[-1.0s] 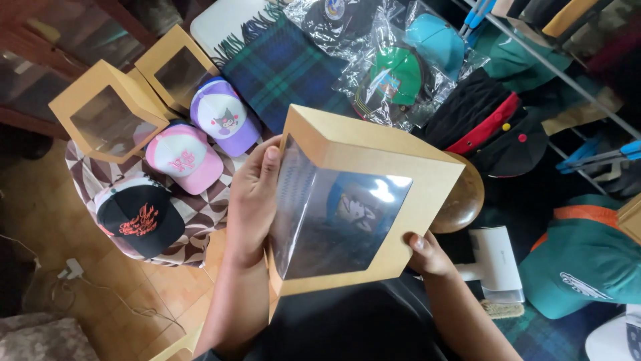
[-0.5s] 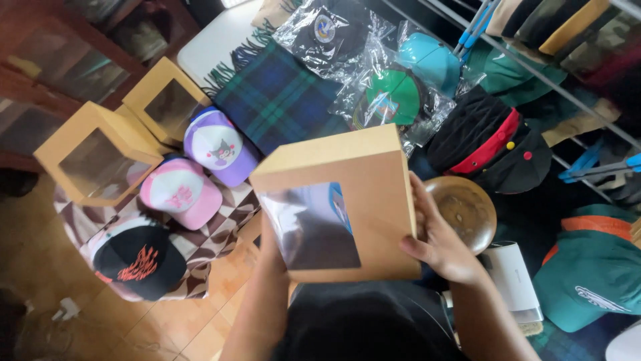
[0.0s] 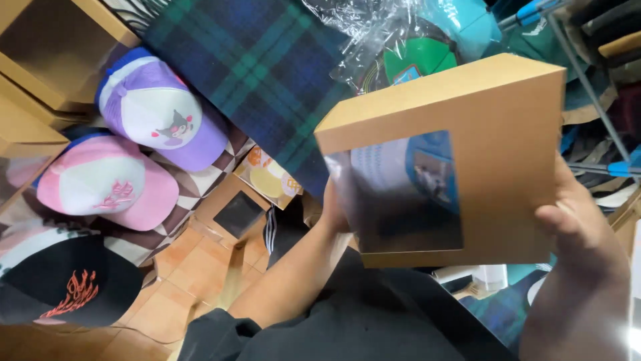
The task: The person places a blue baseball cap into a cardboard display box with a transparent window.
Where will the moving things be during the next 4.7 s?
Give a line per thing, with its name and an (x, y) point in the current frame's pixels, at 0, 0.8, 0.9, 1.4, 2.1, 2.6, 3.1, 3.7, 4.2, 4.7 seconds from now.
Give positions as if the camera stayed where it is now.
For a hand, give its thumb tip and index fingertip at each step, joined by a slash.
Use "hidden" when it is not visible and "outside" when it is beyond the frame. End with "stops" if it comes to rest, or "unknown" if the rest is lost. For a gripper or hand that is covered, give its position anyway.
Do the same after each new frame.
cardboard window box containing a blue cap: (446, 165) (383, 163) (364, 174) (342, 176) (359, 156) (362, 184) (318, 123) (272, 47) (272, 36) (283, 40)
left hand: (339, 190)/(347, 189) (293, 146)/(290, 119) (282, 150)/(278, 118) (264, 154)/(255, 120) (301, 171)/(288, 123) (311, 162)/(288, 148) (259, 132)/(243, 116) (241, 82)/(199, 88) (243, 86)/(203, 84) (257, 97)/(224, 97)
right hand: (542, 211)/(520, 135) (472, 189)/(438, 187) (449, 192)/(419, 187) (387, 206)/(351, 194) (399, 199)/(353, 187) (403, 207)/(384, 202) (416, 130)/(388, 110) (327, 63)/(350, 39) (315, 72)/(329, 56) (329, 127)/(328, 112)

